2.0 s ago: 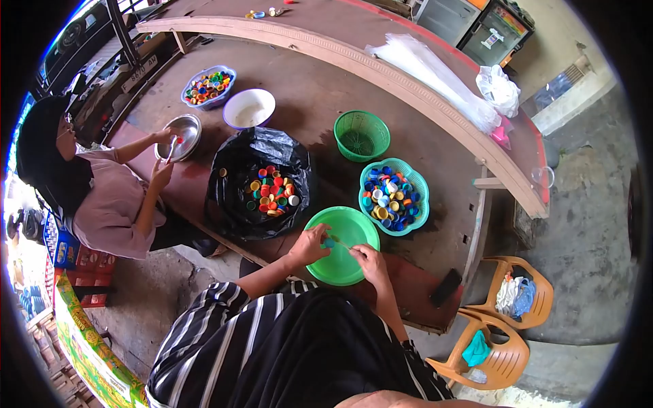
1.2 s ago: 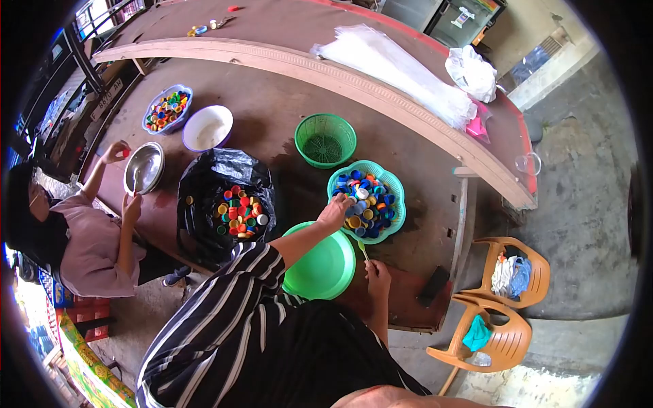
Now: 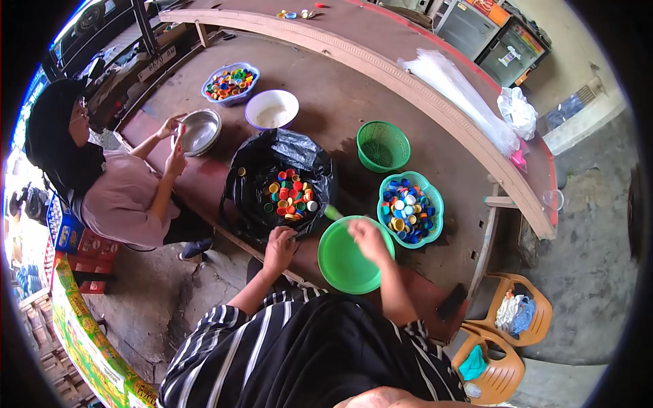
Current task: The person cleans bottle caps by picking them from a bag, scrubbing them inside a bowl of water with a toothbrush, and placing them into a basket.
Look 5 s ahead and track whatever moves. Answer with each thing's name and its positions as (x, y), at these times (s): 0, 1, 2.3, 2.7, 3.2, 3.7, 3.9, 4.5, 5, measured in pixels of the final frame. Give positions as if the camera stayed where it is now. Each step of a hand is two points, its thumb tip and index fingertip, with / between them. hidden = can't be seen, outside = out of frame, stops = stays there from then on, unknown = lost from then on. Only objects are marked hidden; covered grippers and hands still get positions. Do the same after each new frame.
light green toothbrush: (341, 218) (366, 256) (356, 256) (364, 251) (362, 251) (368, 256) (363, 258) (362, 247) (363, 249)
left hand: (292, 242)/(295, 234) (276, 233)/(274, 220) (325, 215)/(324, 221) (351, 237)/(353, 238) (348, 244)/(347, 241) (352, 247)/(352, 242) (351, 245)/(348, 239) stops
right hand: (354, 228)/(353, 224) (370, 267)/(371, 263) (359, 264)/(360, 257) (363, 266)/(365, 261) (363, 265)/(365, 257) (370, 267)/(370, 258) (366, 266)/(366, 254) stops

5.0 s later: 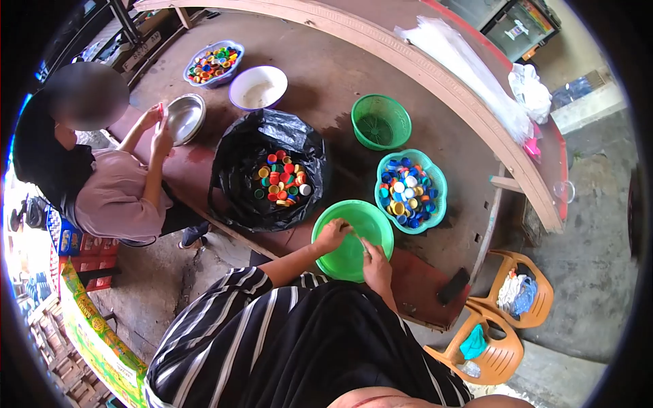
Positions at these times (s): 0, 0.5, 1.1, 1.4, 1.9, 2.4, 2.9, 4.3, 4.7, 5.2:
light green toothbrush: (359, 238) (358, 238) (360, 236) (355, 239) (357, 239) (369, 235) (370, 233) (386, 210) (357, 217) (346, 250)
dark green bottle cap: (346, 227) (349, 222) (344, 223) (341, 225) (346, 229) (344, 224) (361, 247) hidden hidden hidden
left hand: (352, 228)/(348, 227) (352, 221)/(350, 219) (344, 217)/(345, 224) (343, 219)/(343, 228) (345, 235)/(347, 227) (345, 240)/(347, 220) (358, 253)/(363, 236) (275, 208)/(275, 201) (270, 200)/(268, 194) (264, 181)/(263, 175)
right hand: (366, 254)/(364, 240) (365, 253)/(363, 238) (366, 256)/(364, 241) (361, 254)/(360, 240) (365, 255)/(362, 242) (370, 252)/(368, 240) (362, 248)/(364, 248) (384, 214)/(391, 203) (363, 232)/(366, 225) (348, 260)/(349, 251)

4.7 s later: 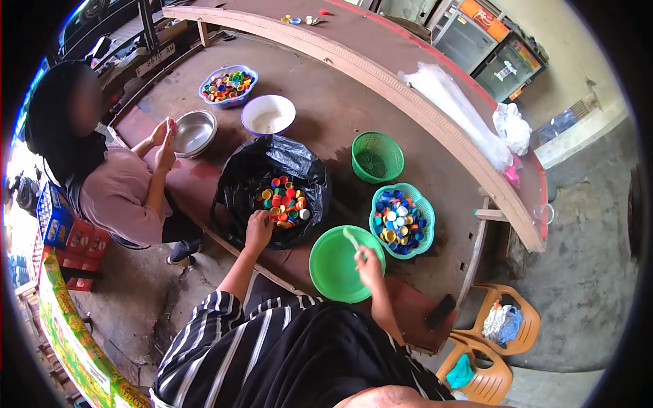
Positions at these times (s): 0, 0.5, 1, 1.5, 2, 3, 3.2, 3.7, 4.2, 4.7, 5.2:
light green toothbrush: (353, 241) (341, 272) (341, 272) (340, 265) (349, 269) (347, 264) (350, 260) (355, 261) (350, 266) (355, 262) (353, 267)
yellow bottle cap: (267, 194) (267, 194) (268, 192) (290, 216) (336, 257) (337, 254) (337, 249) (337, 259) (339, 251) stops
left hand: (273, 219)/(272, 213) (268, 201)/(267, 195) (268, 194)/(269, 192) (286, 216)/(289, 212) (335, 261)/(339, 251) (335, 257)/(336, 249) (339, 256)/(338, 248) (340, 257)/(339, 253) (337, 246)/(342, 251) (342, 251)/(340, 249) (344, 253)/(340, 256)
right hand: (358, 254)/(361, 248) (342, 280)/(344, 273) (344, 280)/(346, 271) (344, 274)/(345, 262) (353, 277)/(353, 266) (353, 276)/(352, 264) (354, 274)/(353, 263) (360, 276)/(358, 264) (355, 278)/(357, 270) (360, 275)/(360, 266) (356, 279)/(356, 269)

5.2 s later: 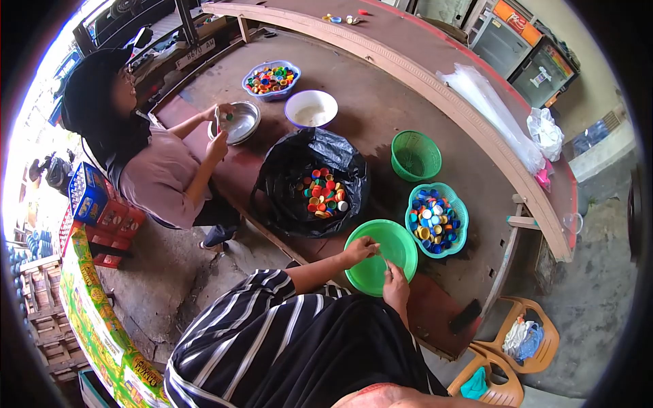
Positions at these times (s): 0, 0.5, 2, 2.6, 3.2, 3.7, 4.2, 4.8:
light green toothbrush: (386, 260) (385, 261) (381, 268) (386, 268) (381, 256) (381, 265) (380, 259) (372, 258)
left hand: (378, 246)/(375, 249) (373, 247)/(371, 243) (376, 255)/(375, 252) (384, 252)/(383, 254) (382, 237)/(377, 241) (382, 246)/(381, 246) (371, 250)/(378, 238) (365, 252)/(374, 235)
right hand: (388, 272)/(388, 262) (388, 272)/(387, 260) (384, 282)/(385, 267) (385, 283)/(388, 272) (383, 271)/(386, 262) (380, 276)/(384, 270) (380, 277)/(385, 270) (375, 266)/(378, 262)

